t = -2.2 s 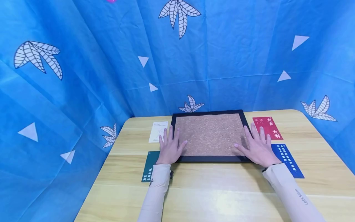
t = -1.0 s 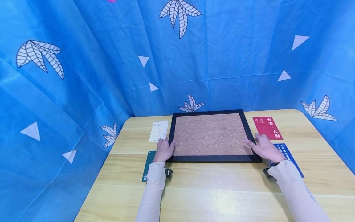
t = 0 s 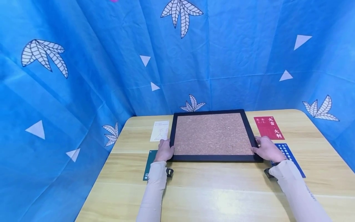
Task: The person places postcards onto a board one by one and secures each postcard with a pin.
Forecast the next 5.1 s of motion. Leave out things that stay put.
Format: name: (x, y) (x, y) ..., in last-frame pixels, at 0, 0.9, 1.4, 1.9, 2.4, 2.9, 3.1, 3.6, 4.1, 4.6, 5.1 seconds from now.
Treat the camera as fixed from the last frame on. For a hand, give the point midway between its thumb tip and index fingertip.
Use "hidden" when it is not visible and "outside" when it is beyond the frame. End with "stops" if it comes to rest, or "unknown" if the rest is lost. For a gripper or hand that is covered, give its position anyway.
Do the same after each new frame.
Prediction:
black-framed cork board: (212, 134) (213, 138) (213, 141) (214, 144) (214, 146) (214, 148) stops
left hand: (170, 143) (170, 147) (169, 149) (169, 153) (168, 154) (168, 156) (168, 157) (169, 158) (169, 154) stops
right hand: (251, 145) (253, 149) (255, 152) (257, 155) (258, 158) (259, 160) (260, 160) (260, 161) (260, 162) (259, 161) (268, 143)

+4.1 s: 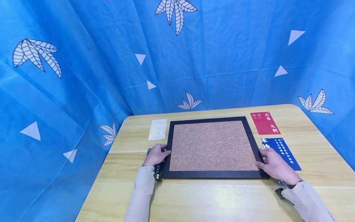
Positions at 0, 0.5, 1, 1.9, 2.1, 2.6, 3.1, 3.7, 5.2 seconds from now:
right hand: (257, 157) (256, 156) (265, 138) (276, 123) (276, 122) (272, 125) (270, 129) stops

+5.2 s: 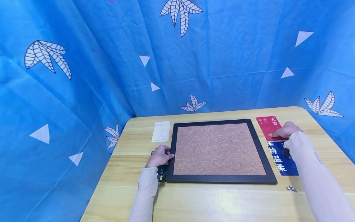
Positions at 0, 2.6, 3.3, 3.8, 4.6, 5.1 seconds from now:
red postcard: (271, 128) hidden (256, 121) (241, 122) (216, 127) (205, 131)

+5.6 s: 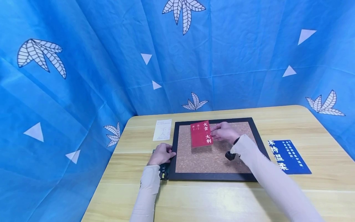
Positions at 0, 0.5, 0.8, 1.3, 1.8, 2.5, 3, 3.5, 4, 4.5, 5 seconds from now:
red postcard: (201, 134) (199, 137) (198, 138) (195, 138) (194, 138) (192, 138) stops
left hand: (173, 153) (173, 153) (173, 153) (173, 152) (173, 152) (173, 153) (173, 153) (173, 154) (172, 146) (178, 141) (182, 145)
right hand: (208, 133) (205, 136) (205, 137) (202, 137) (202, 136) (200, 136) stops

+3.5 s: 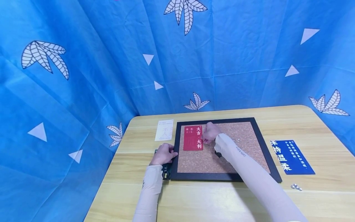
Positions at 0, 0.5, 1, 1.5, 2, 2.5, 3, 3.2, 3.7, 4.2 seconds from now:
left hand: (175, 154) (174, 146) (180, 141) (184, 145) stops
right hand: (202, 138) (202, 138) (202, 138) (202, 138) (201, 138) (205, 139) (224, 139) (233, 142) (263, 150) (283, 163)

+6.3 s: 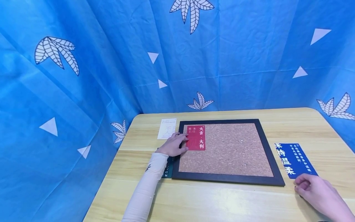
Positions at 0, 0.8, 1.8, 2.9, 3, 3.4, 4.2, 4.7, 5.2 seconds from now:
small silver pin: hidden (295, 185) (293, 181) (278, 158) (276, 157) (269, 153) (254, 139) (244, 131) (236, 126)
right hand: (295, 189) (295, 186) (292, 181) (278, 161) (275, 160) (268, 154) (253, 140) (242, 132) (235, 127)

